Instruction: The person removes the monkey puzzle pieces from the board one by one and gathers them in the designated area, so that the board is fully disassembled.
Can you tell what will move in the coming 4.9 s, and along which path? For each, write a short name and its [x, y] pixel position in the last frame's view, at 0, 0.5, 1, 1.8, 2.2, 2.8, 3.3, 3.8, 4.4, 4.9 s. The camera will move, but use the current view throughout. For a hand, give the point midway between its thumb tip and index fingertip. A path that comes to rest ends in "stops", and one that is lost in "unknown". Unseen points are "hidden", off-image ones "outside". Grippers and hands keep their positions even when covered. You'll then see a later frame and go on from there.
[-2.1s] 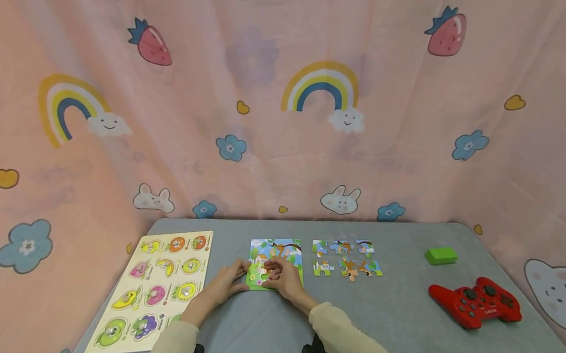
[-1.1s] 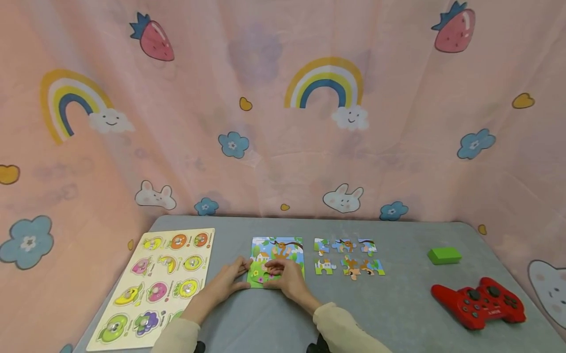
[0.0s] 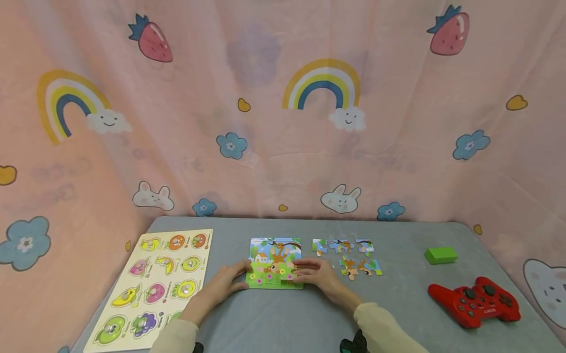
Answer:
green flower corner puzzle piece: [285, 274] [304, 278] [318, 286] [326, 290] stops
right hand: [302, 269] [320, 276] [332, 283] [338, 287] [337, 288] [336, 290] [337, 289] [340, 277] [295, 262] [288, 271]

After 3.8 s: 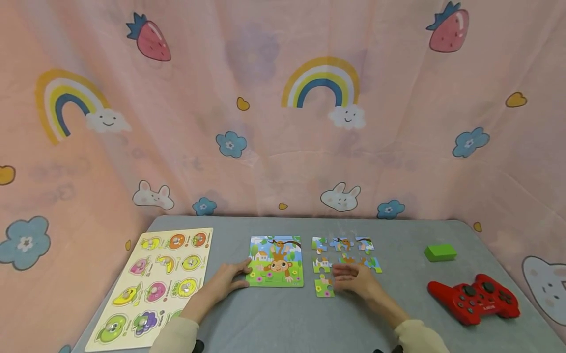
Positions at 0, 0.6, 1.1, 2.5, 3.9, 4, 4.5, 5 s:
green flower edge puzzle piece: [275, 278] [275, 278] [275, 278] [272, 275] [294, 274] [298, 275] [322, 280] [343, 284]
right hand: [340, 275] [295, 261] [288, 270] [285, 272] [310, 267] [314, 267] [336, 274] [355, 277]

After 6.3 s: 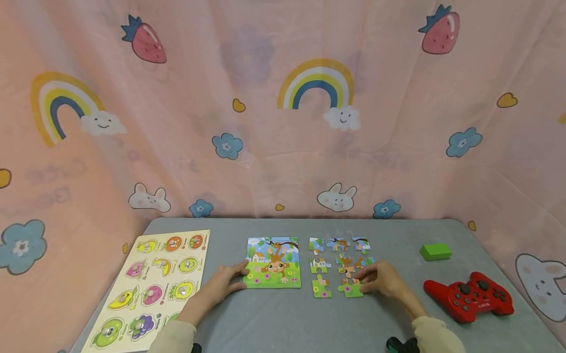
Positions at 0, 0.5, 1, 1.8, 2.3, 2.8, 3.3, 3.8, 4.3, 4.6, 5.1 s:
monkey paw corner puzzle piece: [291, 278] [291, 278] [291, 278] [291, 277] [290, 276] [285, 275] [282, 273] [289, 269] [306, 274] [320, 277] [340, 282]
right hand: [365, 283] [360, 268] [325, 265] [297, 271] [294, 274] [290, 274] [289, 274] [298, 266] [317, 271] [330, 273] [348, 277]

